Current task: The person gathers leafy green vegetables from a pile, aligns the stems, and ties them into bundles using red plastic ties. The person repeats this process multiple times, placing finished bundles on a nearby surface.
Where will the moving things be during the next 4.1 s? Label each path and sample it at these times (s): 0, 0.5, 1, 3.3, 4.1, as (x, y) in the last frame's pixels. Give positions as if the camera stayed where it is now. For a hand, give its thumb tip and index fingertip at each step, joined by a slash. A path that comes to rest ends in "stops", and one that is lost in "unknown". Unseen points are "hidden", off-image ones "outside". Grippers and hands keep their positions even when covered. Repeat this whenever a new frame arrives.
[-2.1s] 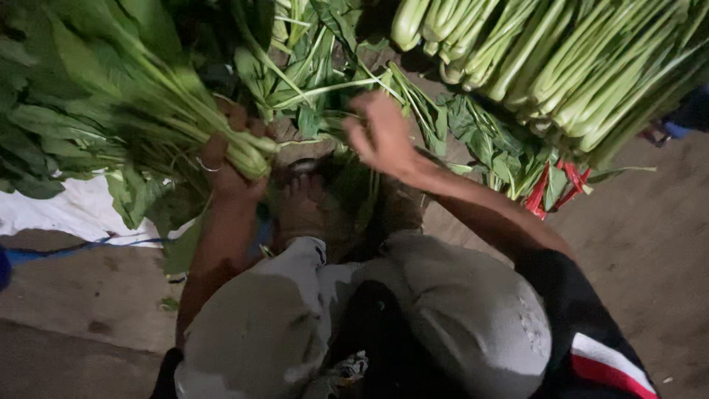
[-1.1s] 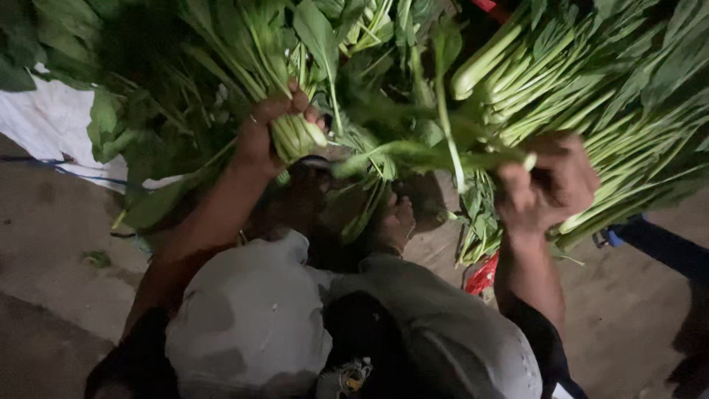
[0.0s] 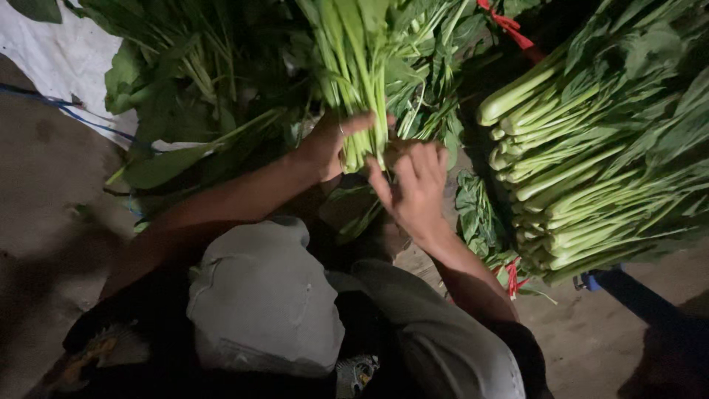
bunch of leafy greens: (354, 78) (376, 83) (377, 47) (613, 174) hidden
left hand: (371, 115)/(383, 102) (383, 136)/(388, 109) (392, 95)/(404, 81) unknown
right hand: (371, 159)/(392, 159) (398, 173)/(414, 141) (439, 230)/(480, 203) (562, 217)/(592, 206) (329, 24)/outside

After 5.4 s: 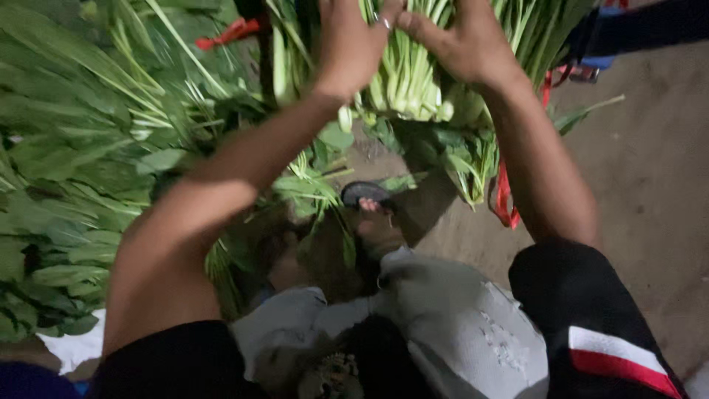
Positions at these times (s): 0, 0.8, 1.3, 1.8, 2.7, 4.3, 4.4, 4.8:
large bunch of leafy greens: (415, 50) outside outside outside outside hidden hidden hidden
left hand: (399, 3)/outside outside (436, 47)/(473, 13) (431, 58)/(437, 18) outside unknown
right hand: (406, 27)/outside (556, 52)/outside (505, 52)/(509, 43) (525, 70)/(535, 22) (502, 46)/outside (355, 39)/(356, 22) (354, 44)/(351, 23) (319, 218)/(287, 197)

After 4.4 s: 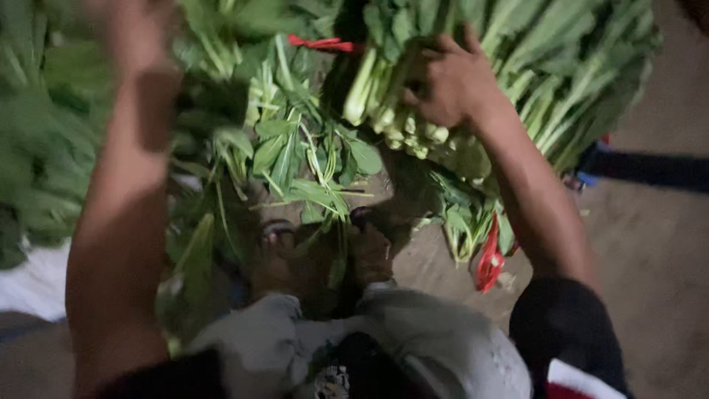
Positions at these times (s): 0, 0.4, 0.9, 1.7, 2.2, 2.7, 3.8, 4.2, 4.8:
bunch of leafy greens: hidden hidden hidden hidden hidden hidden outside (107, 125) (161, 176)
right hand: (410, 101)/(411, 84) (333, 236)/(308, 206) (309, 229)/(287, 222) (319, 226)/(297, 204) (353, 239)/(337, 210) (300, 186)/(292, 166) (254, 106)/(259, 60) (265, 69)/(249, 17) (323, 149)/(330, 111)

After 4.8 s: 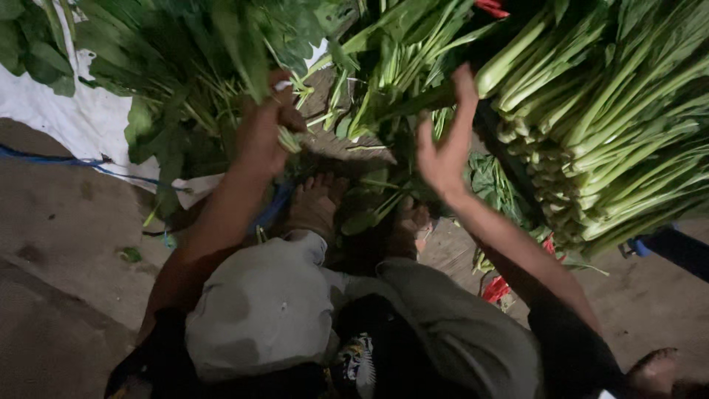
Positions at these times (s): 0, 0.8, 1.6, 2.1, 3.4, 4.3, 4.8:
bunch of leafy greens: (253, 72) (386, 126) (353, 91) (215, 58) (296, 87) (253, 65) (291, 79)
left hand: (285, 92)/(288, 77) (355, 175)/(356, 173) (374, 116)/(379, 96) (254, 70)/(262, 71) (343, 127)/(367, 104) (323, 102)/(331, 107) (329, 99)/(328, 88)
right hand: (427, 117)/(457, 82) (372, 181)/(368, 168) (408, 148)/(412, 127) (386, 161)/(394, 142) (384, 146)/(383, 132) (393, 102)/(405, 90) (432, 117)/(417, 118)

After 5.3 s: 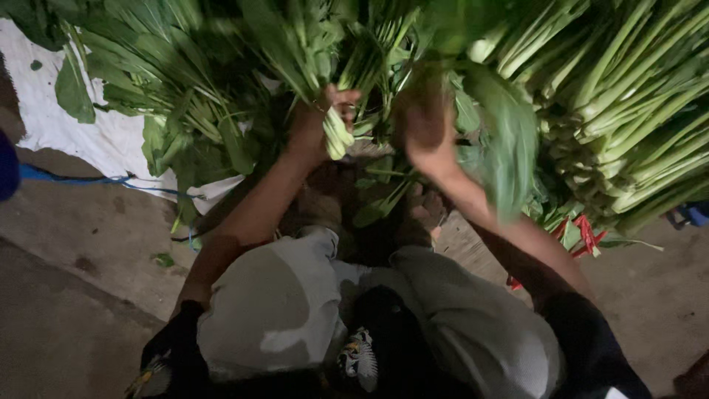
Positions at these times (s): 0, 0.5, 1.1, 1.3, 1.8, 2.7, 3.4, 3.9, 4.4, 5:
bunch of leafy greens: (301, 72) (347, 87) (207, 76) (179, 38) (230, 59) (276, 76) (355, 63) (585, 219) outside outside
handful of leafy green stalks: (371, 50) (371, 50) (371, 50) (371, 50) (398, 35) (554, 49) hidden hidden hidden hidden
left hand: (338, 95)/(343, 97) (369, 125)/(383, 117) (341, 111)/(340, 86) (261, 75)/(260, 54) (313, 94)/(308, 83) (314, 113)/(333, 52) (384, 120)/(389, 97) (447, 211)/(495, 171) (610, 179)/(646, 153) (475, 187)/(481, 186)
right hand: (409, 101)/(414, 73) (368, 154)/(378, 124) (406, 87)/(355, 83) (337, 113)/(346, 79) (351, 102)/(370, 80) (419, 103)/(427, 94) (395, 164)/(388, 147) (465, 179)/(488, 161) (634, 171)/(667, 177) outside

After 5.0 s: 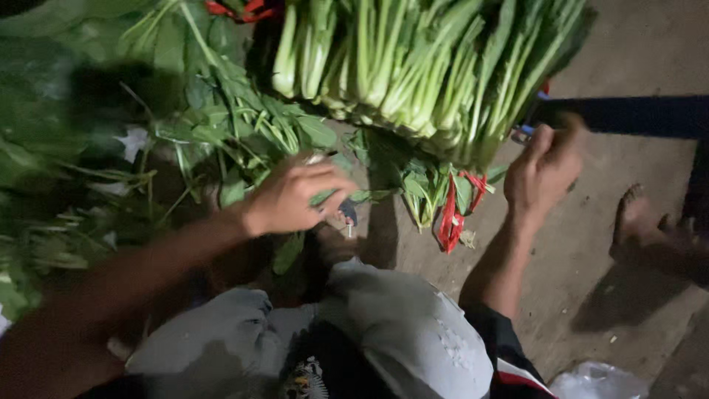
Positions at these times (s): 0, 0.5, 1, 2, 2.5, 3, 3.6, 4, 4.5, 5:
large bunch of leafy greens: hidden outside outside (446, 58) (447, 72) (449, 89) (487, 97) (426, 62) (430, 19) (430, 19)
left hand: (340, 194)/(345, 191) (212, 215)/(211, 179) outside (449, 22)/outside unknown
right hand: (540, 124)/(562, 108) (285, 205)/(252, 167) outside (441, 54)/(484, 43) (400, 270)/(357, 245) (317, 174)/(295, 171) (459, 214)/(451, 197) (469, 88)/(501, 83) (544, 84)/(549, 65) (303, 164)/(262, 110)

